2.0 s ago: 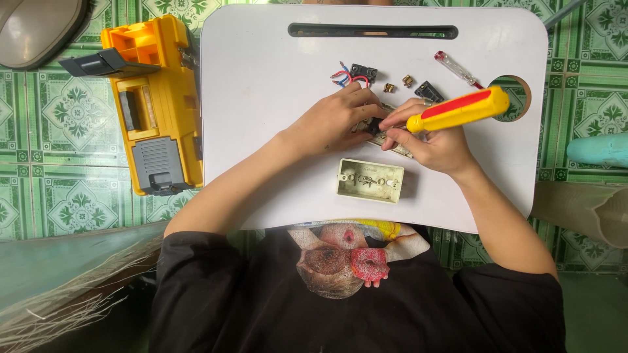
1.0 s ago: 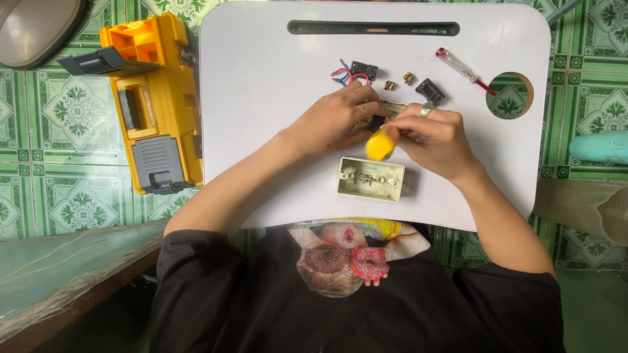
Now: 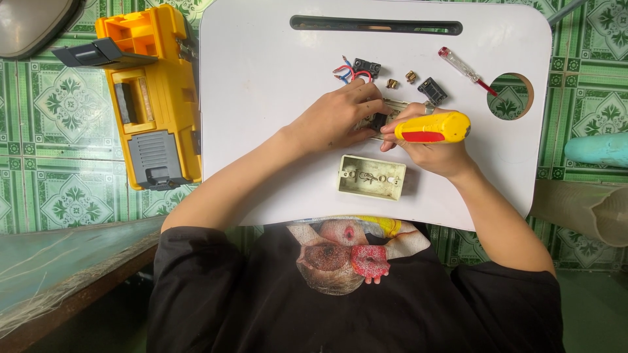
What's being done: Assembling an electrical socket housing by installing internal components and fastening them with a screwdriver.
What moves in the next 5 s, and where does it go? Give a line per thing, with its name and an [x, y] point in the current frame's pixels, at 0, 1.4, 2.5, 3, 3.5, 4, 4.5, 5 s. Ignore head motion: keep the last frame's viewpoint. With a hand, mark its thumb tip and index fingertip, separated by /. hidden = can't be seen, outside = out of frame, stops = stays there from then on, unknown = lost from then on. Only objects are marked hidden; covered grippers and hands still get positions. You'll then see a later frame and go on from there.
yellow and red screwdriver: [426, 129] [431, 121] [430, 104] [434, 103] [434, 98] [441, 96] [427, 106] [421, 115]
right hand: [385, 137]/[386, 135] [385, 131]/[392, 127] [390, 125]/[394, 120] [389, 124]/[390, 114] [392, 124]/[395, 122] [390, 124]/[394, 119] [388, 126]/[391, 121] [383, 132]/[393, 125]

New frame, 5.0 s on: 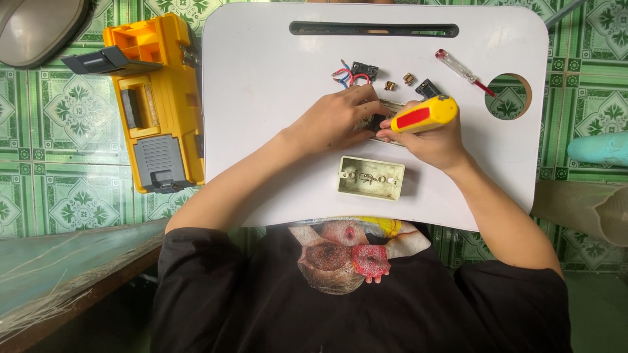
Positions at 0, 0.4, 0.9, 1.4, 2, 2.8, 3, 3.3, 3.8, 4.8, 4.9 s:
yellow and red screwdriver: [419, 117] [434, 106] [434, 106] [427, 94] [423, 119] [433, 112] [423, 129] [424, 128] [489, 95] [477, 60] [480, 59]
left hand: [368, 132]/[382, 113] [368, 132]/[381, 114] [367, 132]/[381, 113] [370, 133]/[380, 113] [369, 133]/[379, 113] [368, 132]/[380, 112] [369, 132]/[380, 112] [369, 133]/[380, 113] [370, 132]/[383, 111] [387, 245]/[409, 259] [383, 246]/[408, 260]
right hand: [382, 133]/[391, 127] [388, 131]/[386, 124] [386, 128]/[390, 122] [384, 125]/[387, 117] [392, 134]/[401, 113] [401, 131]/[417, 107] [391, 146]/[411, 117] [390, 143]/[411, 114] [456, 104]/[469, 90] [461, 73]/[481, 55] [463, 73]/[484, 55]

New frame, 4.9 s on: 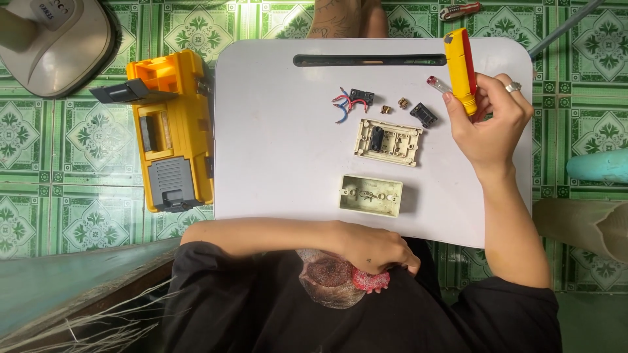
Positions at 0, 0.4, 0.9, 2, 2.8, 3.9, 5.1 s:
yellow and red screwdriver: [463, 83] [459, 84] [449, 91] [455, 91] [450, 92] [449, 93] [448, 87]
short red wire: [351, 101] [351, 101] [351, 101] [351, 101] hidden [352, 109] [389, 138]
left hand: [384, 260]/[408, 274] [395, 265]/[411, 281] [407, 268]/[411, 275] [340, 106]/[350, 100] [345, 105]/[357, 101] [349, 117]/[358, 101] [379, 133]/[386, 131]
right hand: [450, 95]/[467, 79] [451, 93]/[465, 84] [439, 101]/[458, 89] [447, 98]/[463, 89] [441, 100]/[461, 79] [436, 97]/[443, 90] [385, 136]/[386, 128]

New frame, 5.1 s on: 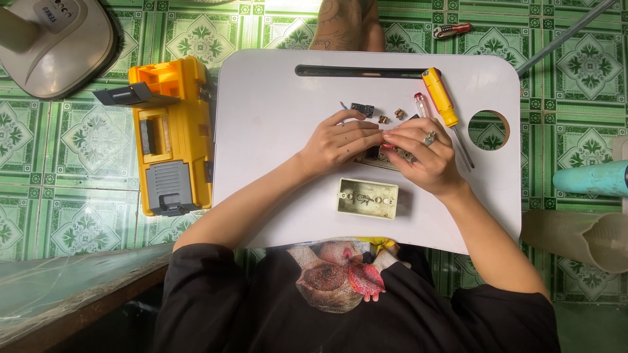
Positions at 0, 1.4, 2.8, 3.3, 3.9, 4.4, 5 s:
clear and red tester screwdriver: [424, 110] [424, 110] [424, 110] [424, 110] [424, 110] [424, 110] [438, 114]
cream socket faceplate with black module: [381, 155] [383, 153] [389, 116] [391, 124] [388, 130] [385, 135] [378, 121]
short red wire: [387, 146] [407, 135] [402, 133] [397, 130] [397, 129] [392, 130] [375, 110]
left hand: [378, 140]/[384, 139] [389, 174]/[389, 123] [380, 136]/[378, 102] [385, 143]/[386, 113] [382, 132]/[392, 121] [383, 131]/[388, 125] [368, 114]/[373, 107]
right hand: [382, 144]/[384, 137] [400, 134]/[408, 132] [404, 130]/[412, 136] [400, 125]/[406, 133] [401, 127]/[402, 129] [398, 133]/[397, 127] [431, 118]/[431, 113]

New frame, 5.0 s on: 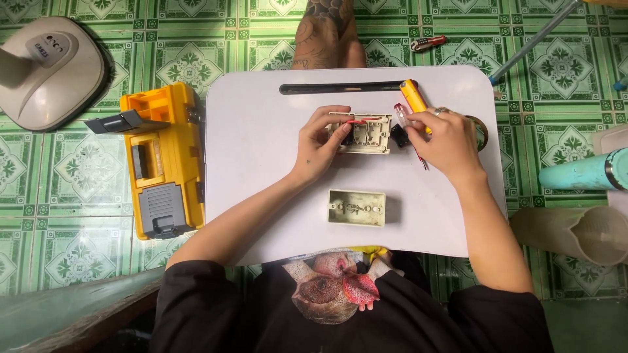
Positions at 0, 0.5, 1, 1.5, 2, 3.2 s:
clear and red tester screwdriver: [407, 126] [427, 111] [426, 110] [403, 132] [393, 136] [386, 135]
right hand: [413, 126]/[412, 122] [426, 120]/[428, 93] [441, 113]/[453, 119] [409, 135]/[400, 126] [407, 138]/[398, 131] [405, 136]/[391, 132]

